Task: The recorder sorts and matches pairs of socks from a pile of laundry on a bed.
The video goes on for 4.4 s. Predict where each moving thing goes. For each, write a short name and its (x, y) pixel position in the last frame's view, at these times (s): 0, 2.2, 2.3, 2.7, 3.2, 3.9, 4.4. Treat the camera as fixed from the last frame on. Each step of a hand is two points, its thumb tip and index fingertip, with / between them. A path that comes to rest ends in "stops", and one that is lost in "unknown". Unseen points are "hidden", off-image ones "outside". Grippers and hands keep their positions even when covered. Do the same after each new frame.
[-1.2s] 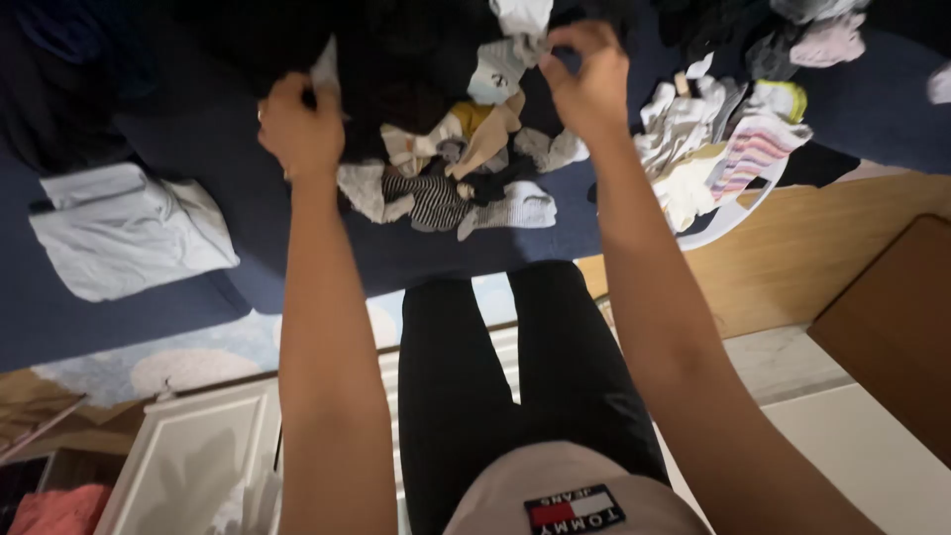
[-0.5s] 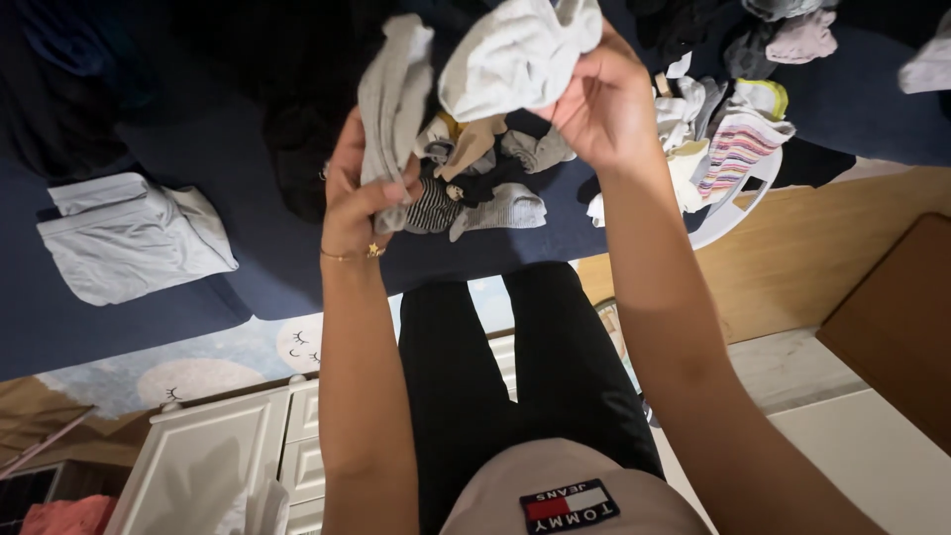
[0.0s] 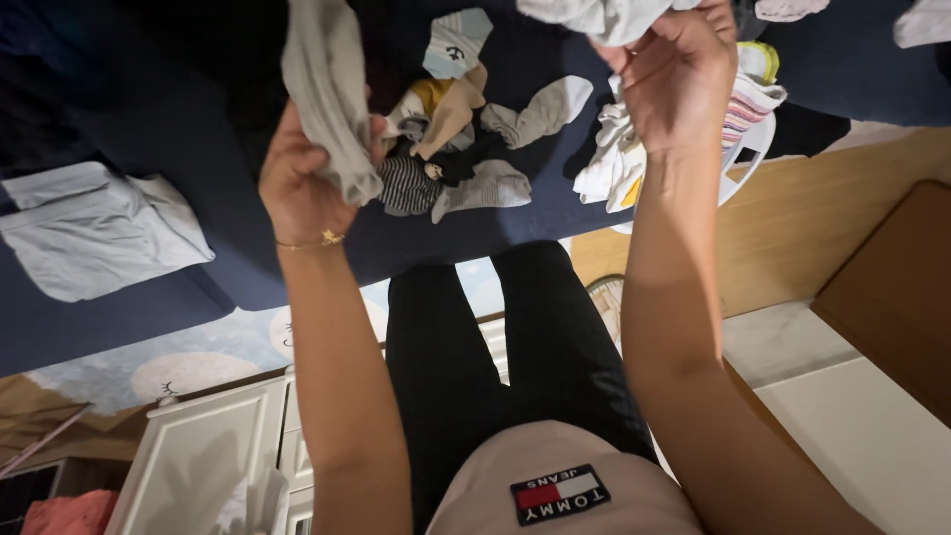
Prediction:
long off-white sock: (330, 97) (370, 210) (359, 225) (257, 237) (296, 106) (280, 81) (280, 81)
white sock: (606, 15) hidden hidden (322, 40) stops
black-and-white striped sock: (404, 184) (404, 184) (404, 184) (404, 184) (404, 184) (295, 242) (488, 211)
gray ankle sock: hidden hidden hidden hidden (505, 164) (566, 112) (601, 220)
left hand: (321, 151)/(333, 80) (359, 214)/(352, 198) (350, 221)/(348, 206) (242, 227)/(227, 220) (301, 152)/(265, 135) (259, 241)/(263, 213) (465, 209)/(457, 184)

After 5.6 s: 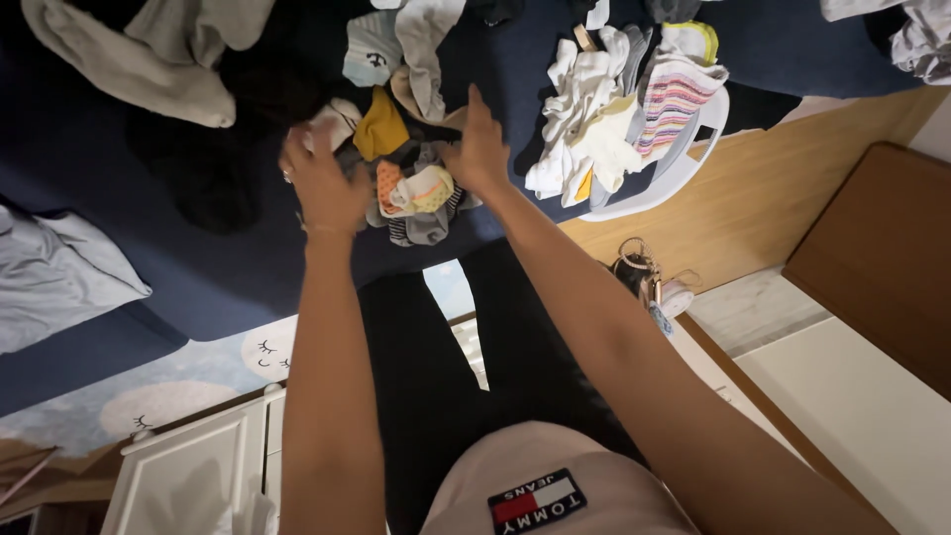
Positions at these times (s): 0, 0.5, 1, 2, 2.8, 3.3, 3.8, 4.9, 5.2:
white sock: (205, 24) (205, 24) (205, 24) outside outside outside stops
cream ankle sock: (336, 122) (335, 158) (393, 173) (388, 187) (388, 187) (388, 187) hidden hidden hidden
mustard yellow sock: (380, 126) (367, 145) (428, 192) (436, 211) stops
beige sock: (443, 116) (436, 151) hidden hidden hidden hidden hidden hidden hidden
light blue sock: (370, 49) (370, 49) (370, 49) (370, 49) (370, 49) (337, 95) (365, 187) (395, 193) (403, 194)
light gray sock: (422, 59) (422, 59) (422, 59) (418, 163) (413, 119) (479, 161) (416, 194) (407, 131) (407, 131)
light gray sock: hidden hidden hidden hidden (475, 102) (513, 165) (458, 171) (492, 162) (511, 172)
left hand: (366, 168)/(347, 124) (353, 170)/(346, 164) (410, 206)/(406, 192) (37, 120)/(7, 96) (253, 35)/outside (345, 116)/(334, 96) (355, 188)/(345, 184) (479, 181)/(462, 162) (492, 184)/(487, 179)
right hand: (444, 139)/(465, 86) (464, 176)/(455, 159) (459, 188)/(449, 158) (443, 199)/(437, 164) (455, 138)/(456, 121) (504, 174)/(501, 157) (475, 193)/(492, 155) (505, 173)/(490, 157) (545, 132)/(519, 132)

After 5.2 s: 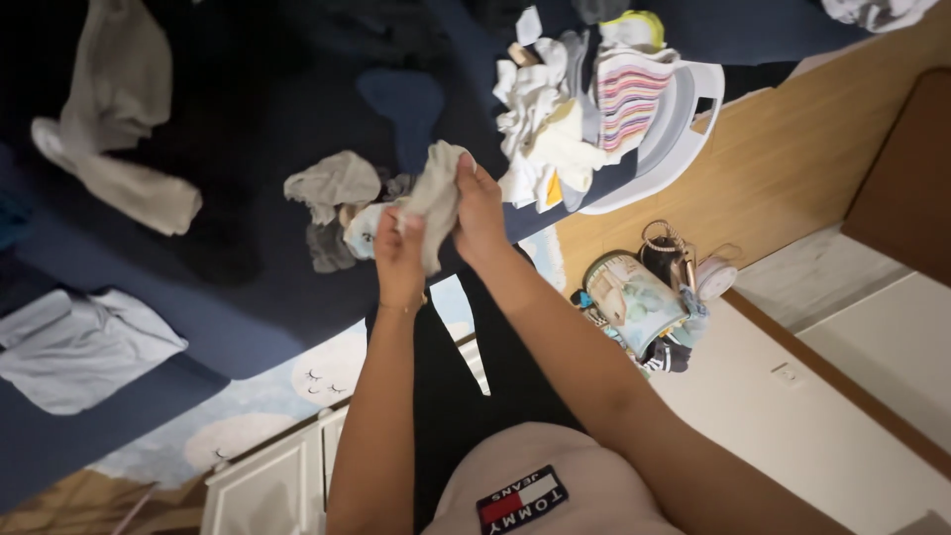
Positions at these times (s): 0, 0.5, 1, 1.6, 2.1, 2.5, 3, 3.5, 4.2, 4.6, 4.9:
light gray sock: (333, 183) (333, 183) (299, 175) (355, 227) hidden hidden hidden hidden hidden hidden hidden
light gray sock: (434, 201) (396, 213) hidden hidden hidden hidden hidden hidden hidden hidden hidden
blue knitted sock: (403, 110) (403, 110) (403, 110) (403, 110) (403, 110) (395, 120) (307, 189) (207, 222) hidden hidden hidden
bundle of assorted socks: hidden hidden hidden (360, 217) (346, 264) (327, 263) (330, 269) (264, 306) (171, 291) (187, 277) (216, 271)
left hand: (414, 217)/(413, 212) (387, 235)/(385, 234) (297, 193)/(275, 180) (357, 247)/(301, 207) (370, 281)/(345, 233) (347, 281)/(335, 259) (332, 312)/(323, 276) (315, 340)/(293, 315) (131, 339)/(173, 270) (122, 308)/(194, 257) (196, 302)/(217, 258)
right hand: (458, 157)/(436, 161) (396, 194)/(400, 189) (328, 183)/(324, 149) (377, 243)/(413, 175) (346, 273)/(336, 248) (389, 133)/(439, 105) (373, 266)/(370, 230) (306, 360)/(271, 304) (186, 355)/(175, 288) (196, 277)/(201, 258) (218, 316)/(225, 281)

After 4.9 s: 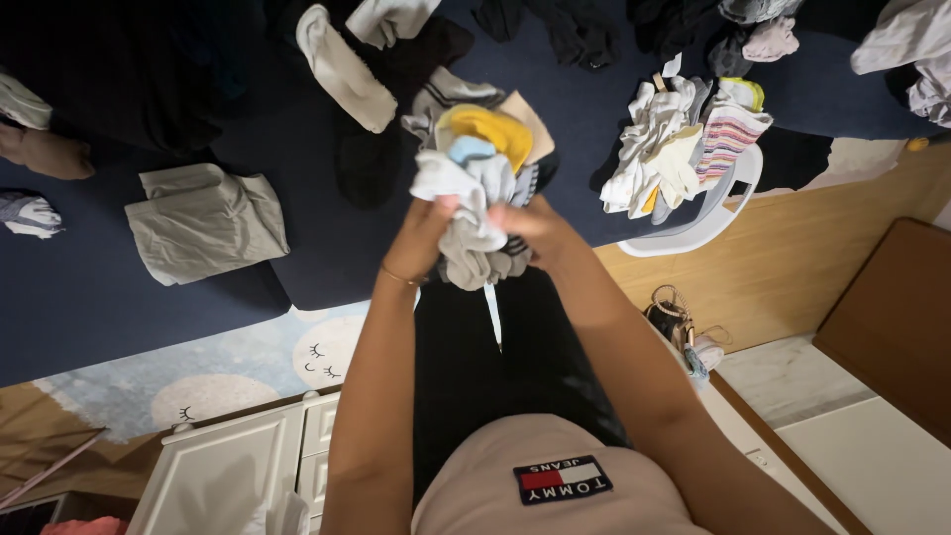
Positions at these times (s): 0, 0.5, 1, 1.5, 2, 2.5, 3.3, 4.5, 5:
long off-white sock: (345, 71) (345, 71) (345, 71) (358, 74) (518, 172) (651, 261) hidden hidden hidden
white sock: (392, 18) (408, 10) (481, 163) hidden hidden hidden hidden hidden hidden
bundle of assorted socks: (475, 175) (555, 168) (566, 184) (602, 185) (650, 208) (714, 268) (762, 332) (667, 382) (698, 337)
left hand: (446, 197)/(451, 170) (404, 39)/outside (498, 202)/(492, 202) (376, 113)/(367, 124) (500, 229)/(510, 215) (636, 295)/(629, 298) (738, 410)/(738, 372) (654, 466)/(643, 410) (639, 399)/(667, 365)
right hand: (495, 208)/(475, 187) (546, 199)/(542, 174) (591, 193)/(574, 169) (618, 194)/(587, 168) (648, 207)/(608, 186) (737, 270)/(703, 260) (742, 299)/(707, 314) (670, 388)/(662, 314) (696, 333)/(663, 308)

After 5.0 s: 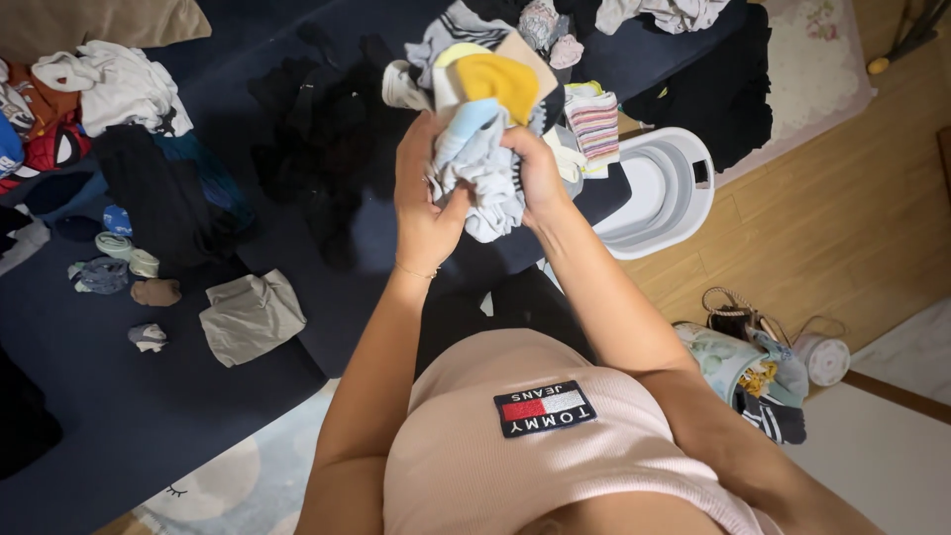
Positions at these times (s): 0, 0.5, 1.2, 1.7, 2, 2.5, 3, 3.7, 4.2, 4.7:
blue knitted sock: hidden hidden hidden hidden hidden hidden hidden (525, 141) (501, 126) (539, 134)
bundle of assorted socks: (475, 119) (477, 123) (484, 124) (476, 113) (498, 110) (531, 119) (546, 127) (535, 132) (512, 130) (528, 138)
left hand: (468, 182)/(425, 118) (469, 189)/(476, 198) (474, 197)/(460, 203) (468, 176)/(454, 184) (497, 163)/(471, 140) (467, 151)/(445, 123) (472, 152)/(474, 133) (460, 155)/(459, 134) (455, 151)/(440, 134) (418, 164)/(432, 139)
right hand: (502, 135)/(474, 134) (530, 69)/(479, 66) (521, 130)/(497, 112) (508, 189)/(474, 122) (529, 127)/(483, 118) (546, 118)/(521, 125) (588, 129)/(550, 158) (582, 153)/(547, 169) (594, 168)/(565, 176) (583, 166)/(560, 168)

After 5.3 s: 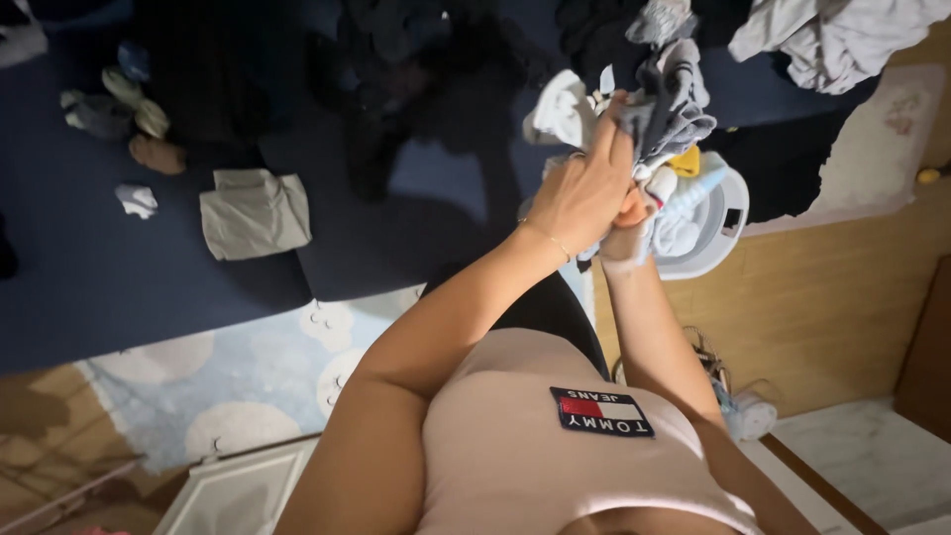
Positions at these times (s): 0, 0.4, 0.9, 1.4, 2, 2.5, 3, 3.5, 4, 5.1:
bundle of assorted socks: (632, 149) (599, 205) (654, 216) (700, 223) (693, 205) (693, 205) hidden hidden hidden hidden
black sock: (369, 160) (369, 160) (369, 160) (369, 160) (369, 160) (369, 160) (388, 135) (435, 106) (372, 119) (421, 148)
black sock: hidden hidden hidden hidden hidden hidden (395, 133) (469, 101) (527, 85) (482, 98)
left hand: (608, 179)/(609, 140) (583, 225)/(568, 176) (662, 237)/(638, 184) (686, 222)/(667, 199) (659, 224)/(657, 200) (530, 192)/(525, 167) (408, 167)/(366, 151) (457, 149)/(450, 129) (367, 124)/(380, 123) (479, 167)/(412, 118)
right hand: (616, 186)/(605, 174) (617, 197)/(597, 183) (665, 215)/(651, 200) (695, 233)/(686, 238) (653, 213)/(645, 211) (525, 179)/(521, 182) (462, 166)/(462, 162) (469, 121)/(471, 115) (555, 53)/(526, 59) (511, 135)/(484, 129)

